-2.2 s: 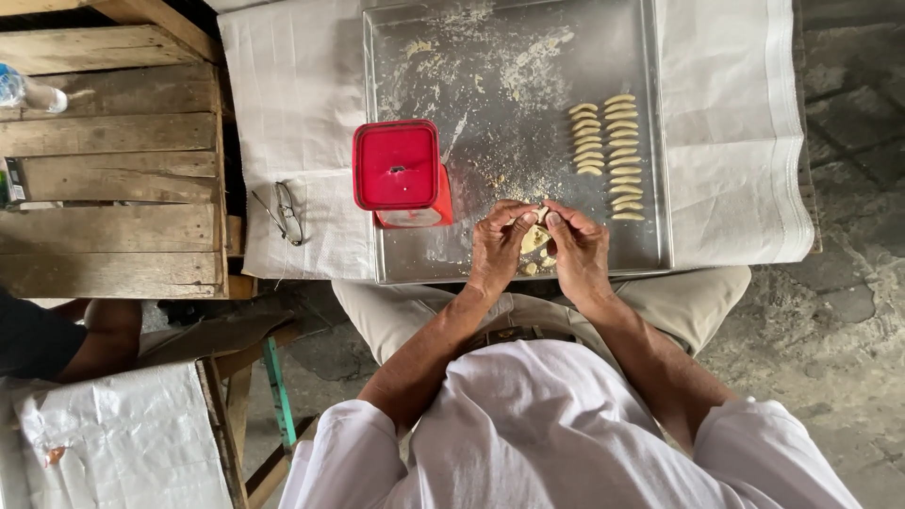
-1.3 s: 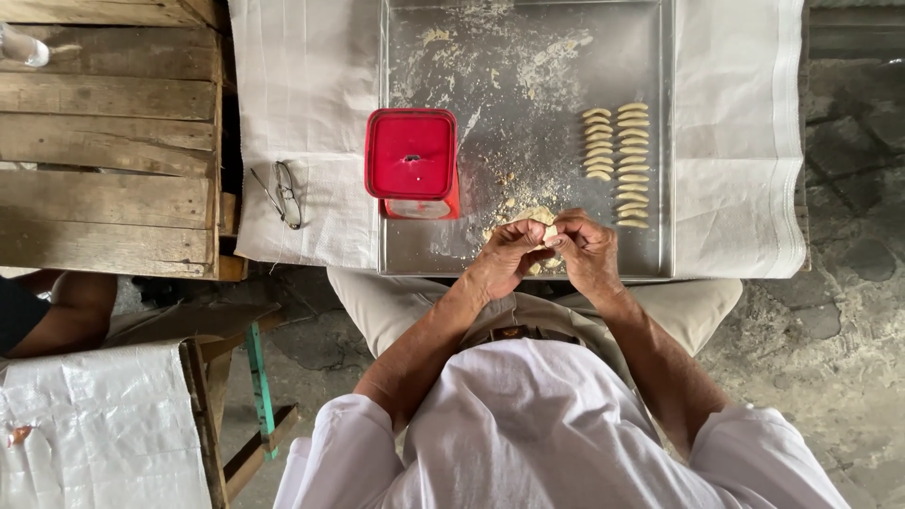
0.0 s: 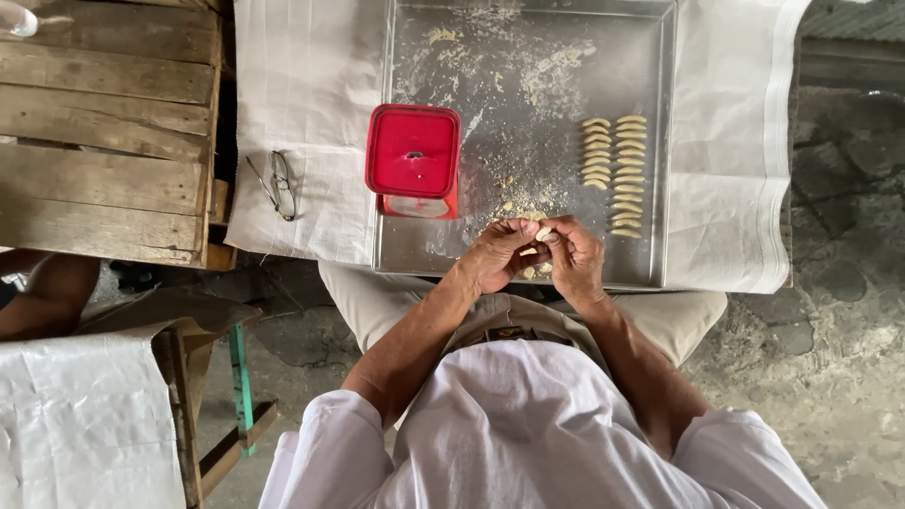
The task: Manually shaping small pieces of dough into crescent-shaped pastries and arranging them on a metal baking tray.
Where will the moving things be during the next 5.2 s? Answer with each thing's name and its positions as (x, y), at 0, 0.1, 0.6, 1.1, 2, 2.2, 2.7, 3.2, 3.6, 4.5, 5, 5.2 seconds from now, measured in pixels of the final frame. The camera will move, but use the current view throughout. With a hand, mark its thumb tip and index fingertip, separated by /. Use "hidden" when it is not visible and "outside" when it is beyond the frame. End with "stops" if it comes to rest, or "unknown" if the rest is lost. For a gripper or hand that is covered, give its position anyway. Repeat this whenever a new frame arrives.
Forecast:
left hand: (542, 222)/(543, 234) (542, 218)/(542, 229) (546, 225)/(546, 219) (550, 238)/(553, 231) (544, 236)/(544, 228) (542, 243)/(538, 224) (528, 226)/(533, 233) (548, 228)/(544, 244) (542, 229)/(547, 227) (529, 232)/(534, 230) (546, 247)/(544, 234) (543, 242)/(537, 230)
right hand: (551, 228)/(545, 225) (554, 221)/(545, 225) (547, 222)/(536, 237) (557, 231)/(546, 243) (542, 232)/(538, 231) (536, 230)/(531, 231) (529, 231)/(534, 226) (548, 236)/(551, 237) (539, 241)/(538, 233) (538, 238)/(532, 233) (542, 233)/(542, 231) (541, 231)/(541, 230)

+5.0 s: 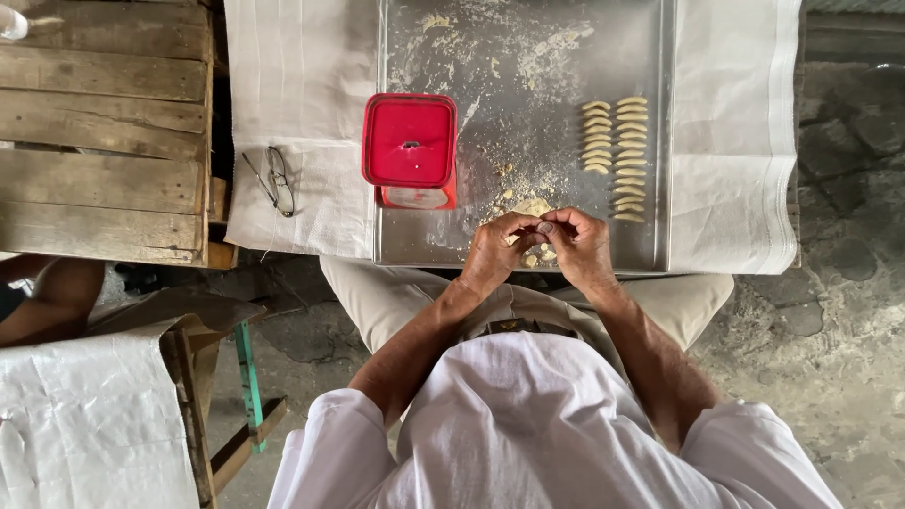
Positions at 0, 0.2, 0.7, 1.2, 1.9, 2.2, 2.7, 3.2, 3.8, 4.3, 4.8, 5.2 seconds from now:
small dough piece shaped into a crescent: (540, 226) (540, 227) (539, 215) (535, 218) (549, 210) (544, 219) (545, 213) (541, 209) hidden hidden hidden hidden
left hand: (546, 235)/(544, 221) (542, 229)/(537, 218) (541, 219)/(541, 197) (530, 202)/(538, 220) (530, 201)/(550, 218) (543, 208)/(548, 213) (539, 211)/(546, 202) (525, 201)/(532, 202) (544, 203)/(557, 206) (529, 186)/(532, 154) (571, 196)/(589, 131) (537, 228)/(572, 123)
right hand: (541, 221)/(541, 219) (541, 218)/(541, 218) (540, 220)/(537, 214) (528, 220)/(535, 201) (549, 211)/(553, 221) (540, 220)/(553, 221) (546, 216)/(553, 211) (554, 207)/(548, 211) (546, 207)/(542, 190) (559, 203)/(551, 182) (607, 141)/(651, 68) (584, 109)/(624, 26)

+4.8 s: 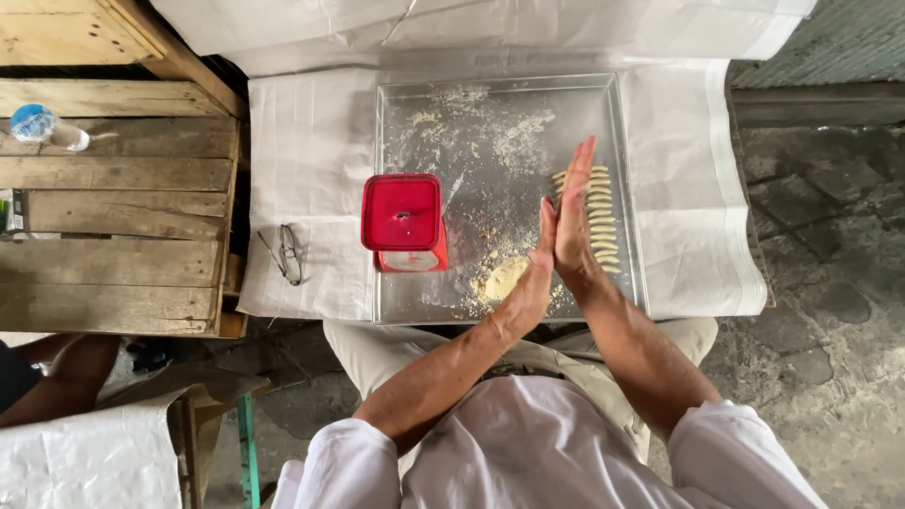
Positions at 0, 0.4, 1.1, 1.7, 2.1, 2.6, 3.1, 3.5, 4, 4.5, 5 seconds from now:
small dough piece shaped into a crescent: hidden hidden hidden (501, 251) (514, 248) (524, 256) (528, 262) (531, 267) (535, 271) stops
left hand: (528, 244)/(544, 194) (501, 271)/(523, 188) (460, 273)/(462, 202) (452, 216)/(507, 185) (463, 231)/(510, 202) (521, 260)/(522, 247) (529, 268)/(528, 253) (535, 270)/(531, 246) (540, 275)/(537, 245) (532, 274)/(533, 251) (533, 269)/(535, 251)
right hand: (558, 200)/(586, 142) (534, 177)/(559, 114) (484, 213)/(503, 154) (510, 257)/(511, 239) (525, 251)/(526, 251) (540, 256)/(536, 253) (540, 264)/(537, 260) (545, 266)/(544, 264) stops

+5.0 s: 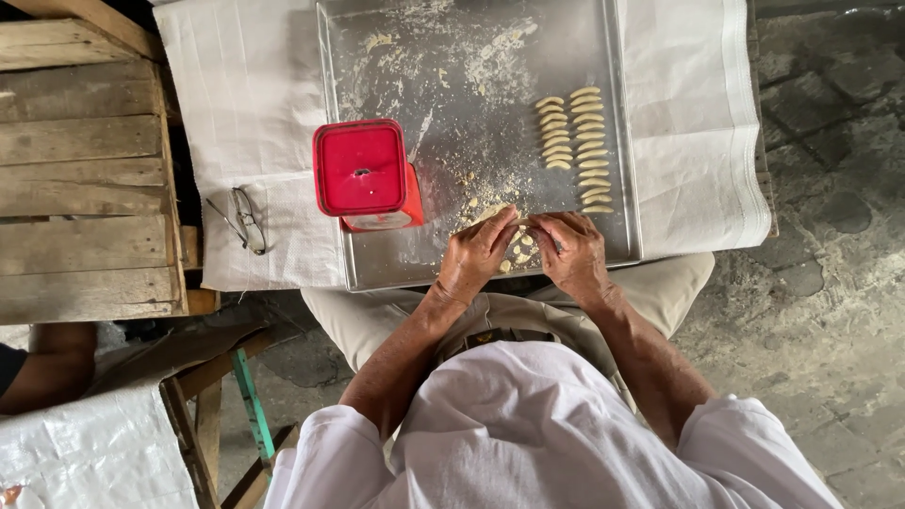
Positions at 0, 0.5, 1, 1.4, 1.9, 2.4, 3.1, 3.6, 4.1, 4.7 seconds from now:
small dough piece shaped into a crescent: (520, 222) (557, 185) (556, 171) stops
large lump of dough: (502, 230) (502, 230) (502, 230) (502, 230) (503, 226) (482, 235) (471, 235) (469, 231) (471, 239) (470, 244)
left hand: (514, 226)/(516, 206) (506, 226)/(503, 202) (479, 233)/(481, 218) (491, 235)/(490, 217) (500, 245)/(501, 204) (492, 258)/(481, 212) (472, 246)/(457, 212) (479, 249)/(459, 210) (507, 243)/(496, 205) (488, 228)/(492, 210)
right hand: (531, 224)/(530, 221) (571, 187)/(574, 185) (570, 175)/(575, 166) (573, 173)/(577, 166) (526, 226)/(519, 218) (504, 230)/(496, 220) (511, 234)/(507, 232) (514, 229)/(509, 234) (499, 219)/(502, 212) (494, 222)/(494, 220)

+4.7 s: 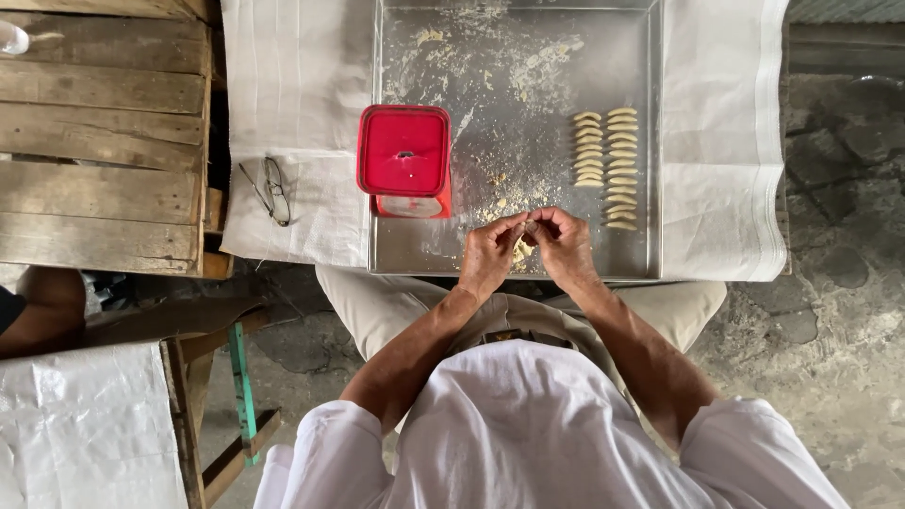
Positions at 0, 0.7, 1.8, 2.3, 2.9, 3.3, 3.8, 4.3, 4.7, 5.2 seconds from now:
small dough piece: hidden hidden (404, 172) (407, 171) (475, 218) (502, 228) (510, 226) (526, 222) (521, 219) (524, 211)
left hand: (523, 227)/(528, 210) (499, 244)/(503, 246) (487, 270)/(489, 246) (419, 180)/(399, 163) (477, 225)/(478, 221) (500, 249)/(502, 231) (508, 244)/(512, 230) (521, 220)/(525, 222) (524, 221)/(528, 204) (522, 211)/(525, 211)
right hand: (528, 223)/(527, 221) (515, 240)/(508, 240) (516, 245)/(514, 243) (527, 240)/(521, 240) (492, 223)/(485, 213) (503, 242)/(500, 236) (505, 245)/(504, 239) (527, 220)/(525, 221) (524, 221)/(518, 229) (525, 211)/(520, 214)

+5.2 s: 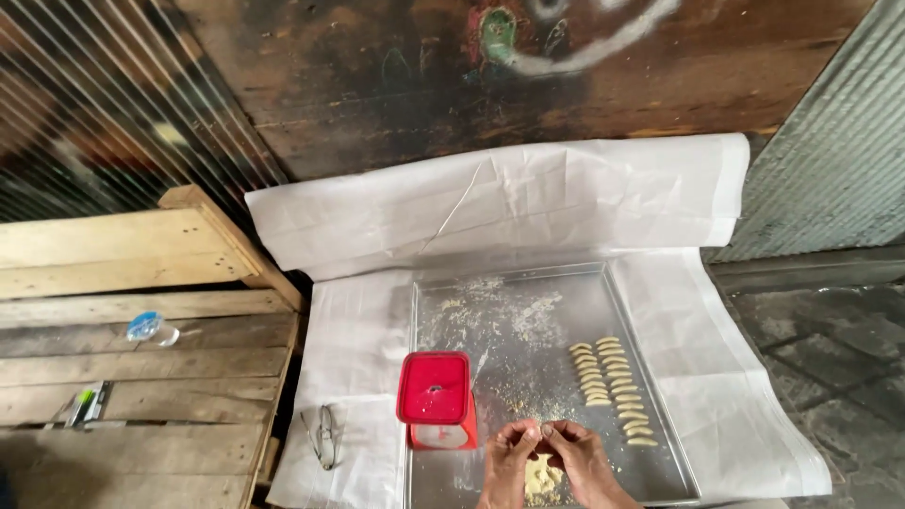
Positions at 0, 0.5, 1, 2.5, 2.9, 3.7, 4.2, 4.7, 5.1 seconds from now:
small dough piece: (540, 428) (550, 448) (541, 440) (534, 423) (538, 425) (535, 407) (530, 430) stops
left hand: (537, 428)/(541, 428) (548, 448)/(554, 435) (541, 436)/(549, 438) (532, 428)/(533, 425) (536, 436)/(533, 444) (542, 418)/(533, 414) (530, 439)/(531, 427) (531, 440)/(534, 435) (534, 434)/(535, 420)
right hand: (542, 429)/(539, 433) (544, 449)/(537, 457) (546, 446)/(539, 444) (542, 426)/(539, 426) (543, 437)/(543, 424) (542, 412)/(537, 403) (535, 440)/(531, 426) (538, 442)/(536, 435) (543, 430)/(538, 429)

